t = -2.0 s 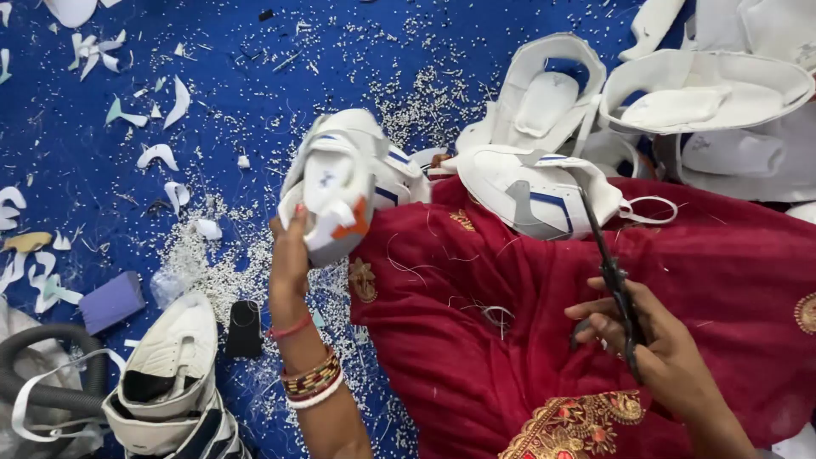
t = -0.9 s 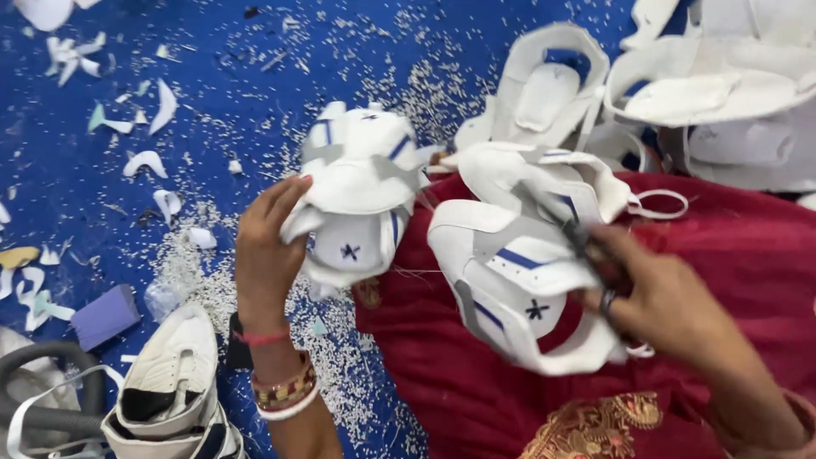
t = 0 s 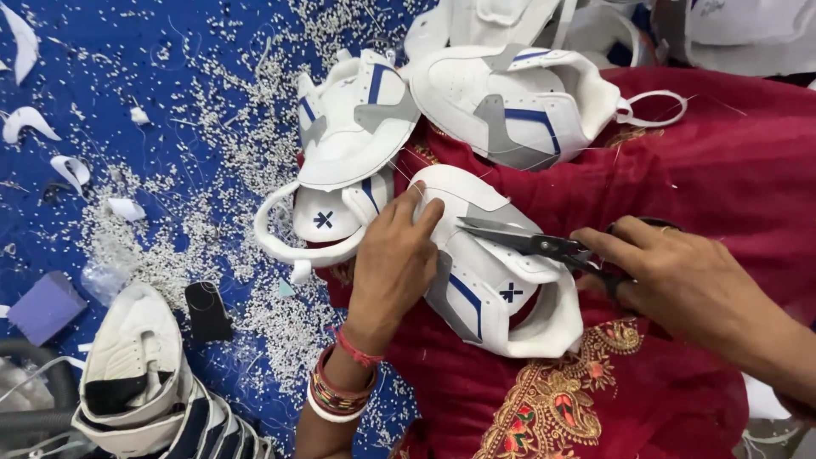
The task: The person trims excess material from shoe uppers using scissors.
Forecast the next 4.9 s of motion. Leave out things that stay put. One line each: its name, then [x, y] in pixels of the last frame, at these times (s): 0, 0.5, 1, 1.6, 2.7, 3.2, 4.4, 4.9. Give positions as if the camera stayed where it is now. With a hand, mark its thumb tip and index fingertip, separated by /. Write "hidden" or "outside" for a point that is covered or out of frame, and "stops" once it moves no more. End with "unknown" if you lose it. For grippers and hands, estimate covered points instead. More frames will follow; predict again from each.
black-handled scissors: [551, 247] [548, 242] [530, 242] [551, 217] [549, 234] [533, 237] [578, 269] [552, 273]
white shoe upper with grey and blue panels: [491, 264] [485, 260] [480, 253] [502, 255] [479, 246] [479, 248] [463, 239] [466, 241]
left hand: [424, 243]/[437, 203] [423, 259]/[415, 221] [420, 251]/[415, 238] [520, 364]/[515, 325] [435, 236]/[447, 226] [430, 239]/[430, 221] [491, 288]/[475, 255] [478, 291]/[472, 268]
right hand: [615, 288]/[582, 230] [625, 279]/[578, 217] [595, 271]/[546, 224] [564, 305]/[571, 266] [626, 246]/[577, 209] [604, 244]/[560, 213] [593, 316]/[595, 267] [575, 315]/[576, 264]

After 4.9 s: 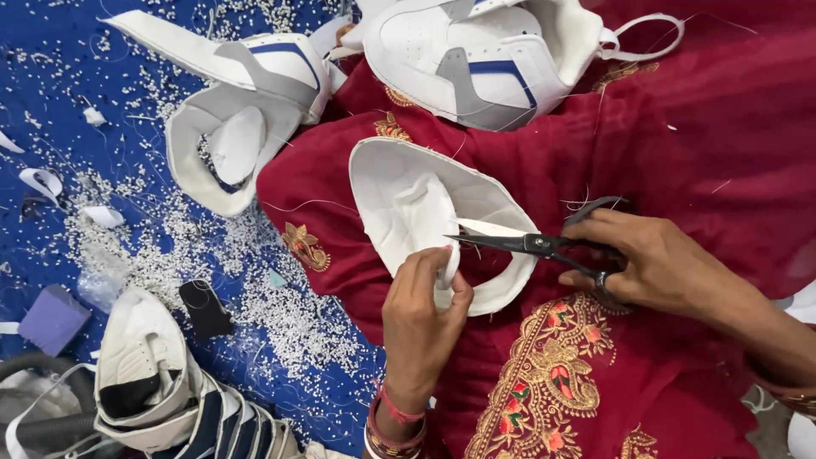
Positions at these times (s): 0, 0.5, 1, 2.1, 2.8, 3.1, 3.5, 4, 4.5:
black-handled scissors: [538, 245] [544, 244] [631, 194] [537, 122] [555, 153] [550, 162] [544, 172] [544, 183] [530, 189]
white shoe upper with grey and blue panels: [437, 224] [438, 223] [455, 226] [425, 180] [455, 197] [459, 201] [461, 214] [461, 221] [451, 224]
left hand: [456, 276]/[446, 253] [479, 276]/[460, 255] [496, 321]/[487, 291] [364, 251]/[393, 199] [431, 287]/[369, 214] [434, 288]/[374, 217] [434, 274]/[381, 195] [432, 276]/[373, 203] [422, 270]/[368, 204]
right hand: [564, 288]/[563, 231] [578, 277]/[566, 243] [609, 251]/[613, 219] [528, 171]/[515, 166] [533, 236]/[542, 182] [533, 243]/[540, 190] [535, 251]/[534, 197] [533, 256]/[533, 204] [524, 259]/[525, 205]

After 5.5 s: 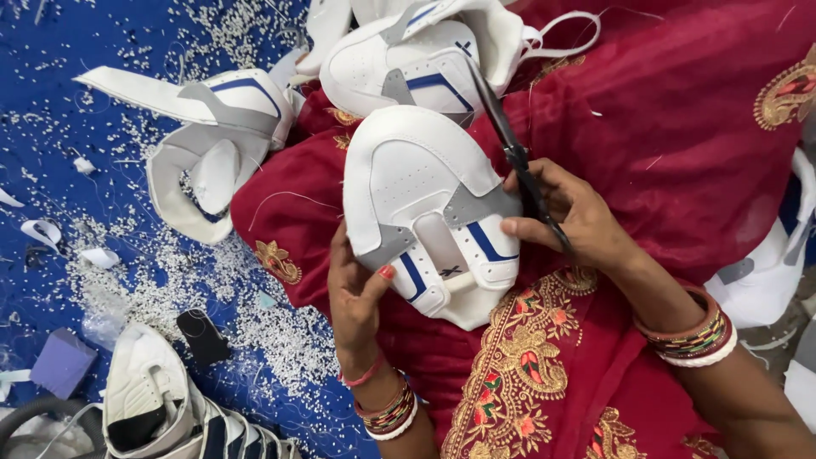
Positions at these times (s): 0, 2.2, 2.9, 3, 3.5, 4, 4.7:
black-handled scissors: [516, 156] outside [815, 127] [813, 110] [597, 216] [562, 251] [540, 253]
white shoe upper with grey and blue panels: [430, 214] outside hidden hidden hidden hidden hidden
white shoe upper with grey and blue panels: [207, 179] hidden [200, 238] [394, 197] [447, 251] stops
left hand: [388, 271]/[353, 214] outside [265, 311]/[163, 337] [414, 321]/[420, 305] [423, 277]/[430, 242] [416, 246]/[418, 236] [389, 241]/[389, 236]
right hand: [506, 231]/[509, 190] outside unknown

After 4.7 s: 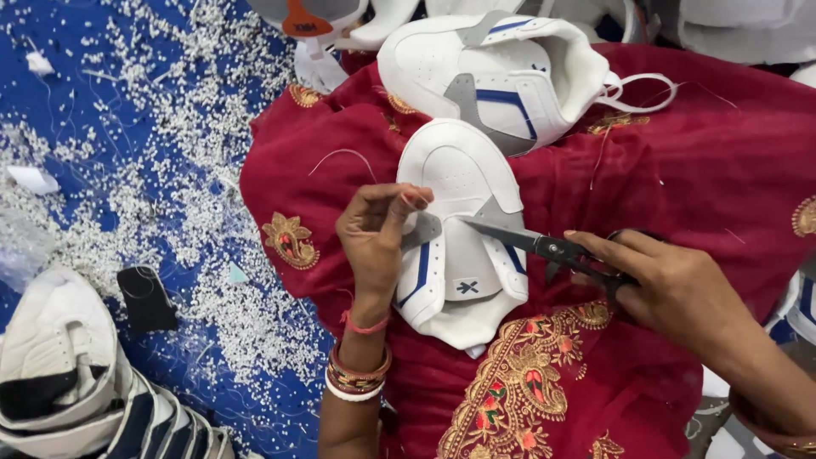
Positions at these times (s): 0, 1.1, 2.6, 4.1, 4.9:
black-handled scissors: [551, 247] [527, 227] [508, 219] [486, 212] [526, 223]
white shoe upper with grey and blue panels: [459, 236] [459, 236] [428, 191] [427, 188] [417, 196]
left hand: [409, 197]/[410, 192] [247, 210]/[250, 198] [410, 186]/[402, 140] [388, 166]/[391, 157] [301, 195]/[250, 178]
right hand: [612, 289]/[568, 228] [547, 267]/[544, 221] [556, 259]/[535, 212] [541, 249]/[518, 205] [529, 258]/[545, 227]

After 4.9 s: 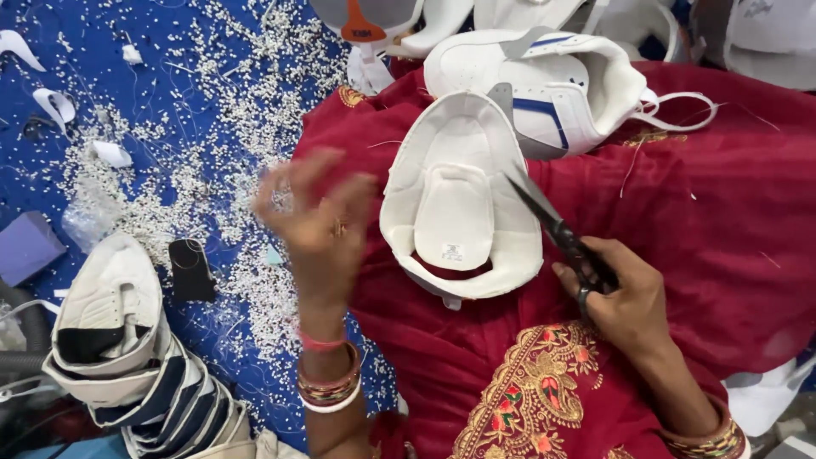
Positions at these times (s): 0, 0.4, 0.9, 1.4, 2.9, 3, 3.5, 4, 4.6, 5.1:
black-handled scissors: [561, 236] [551, 240] [495, 218] [488, 212] [518, 192] [558, 183] [501, 223] [499, 225] [484, 231] [471, 209]
left hand: [351, 187]/[309, 166] [394, 184]/[393, 176] [402, 191]/[397, 171] [393, 178]/[387, 174] [310, 170]/[297, 161] [301, 172]/[258, 159] [378, 157]/[375, 162] [385, 165]/[381, 165] [385, 172]/[381, 170] [384, 176]/[381, 167]
right hand: [562, 270]/[580, 242] [567, 275]/[577, 241] [553, 263]/[533, 215] [553, 246]/[526, 207] [554, 228]/[547, 189] [563, 228]/[578, 192] [551, 265]/[536, 219] [550, 269]/[533, 224] [538, 274]/[520, 232] [517, 249]/[504, 210]

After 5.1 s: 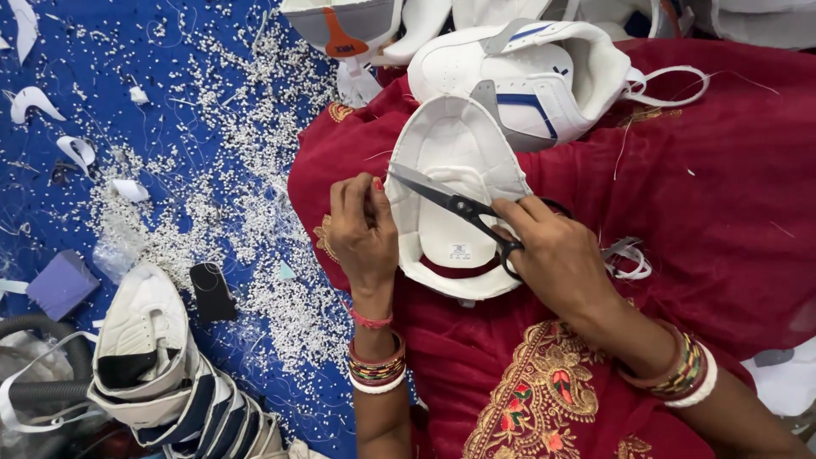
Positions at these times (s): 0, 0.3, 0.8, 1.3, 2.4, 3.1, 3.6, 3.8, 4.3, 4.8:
black-handled scissors: [464, 208] [477, 198] [464, 211] [646, 162] [578, 135] [612, 161] [623, 161] [621, 158] stops
white shoe upper with grey and blue panels: [456, 199] [458, 200] [457, 200] [468, 203] [459, 148] [483, 185] stops
left hand: [375, 185]/[371, 177] [391, 183]/[379, 173] [378, 178]/[377, 176] [459, 269]/[435, 221] [430, 243]/[431, 193] [454, 283]/[412, 214] [465, 274]/[422, 210] stops
right hand: [514, 244]/[496, 206] [525, 240]/[508, 197] [516, 245]/[496, 209] [614, 211]/[634, 187] [591, 167]/[552, 169] [563, 241]/[582, 179] [567, 235]/[591, 181] stops

